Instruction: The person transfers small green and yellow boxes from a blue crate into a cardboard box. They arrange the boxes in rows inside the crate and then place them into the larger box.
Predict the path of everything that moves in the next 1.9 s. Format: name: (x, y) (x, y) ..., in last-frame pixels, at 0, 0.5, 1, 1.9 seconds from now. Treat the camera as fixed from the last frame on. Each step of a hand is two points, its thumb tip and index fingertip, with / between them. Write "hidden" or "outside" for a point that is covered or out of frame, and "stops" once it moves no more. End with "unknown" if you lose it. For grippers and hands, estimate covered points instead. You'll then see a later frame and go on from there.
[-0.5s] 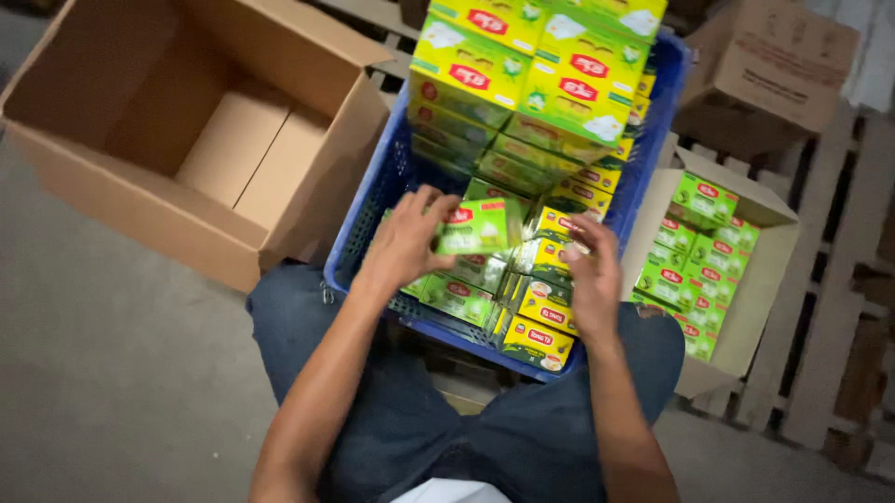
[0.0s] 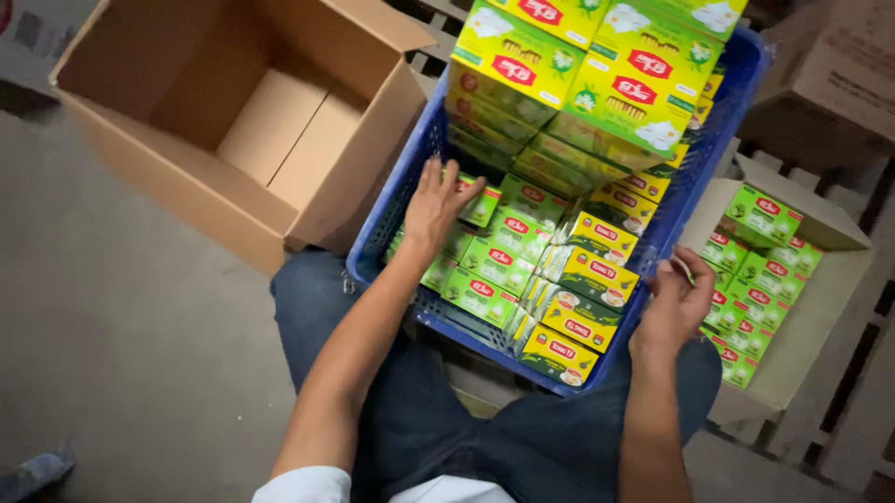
left hand: (458, 196)/(481, 180) (456, 203)/(475, 192) (475, 235)/(473, 194) (481, 261)/(467, 208)
right hand: (663, 266)/(682, 255) (659, 268)/(677, 256) (665, 268)/(682, 255) (695, 276)/(708, 266)

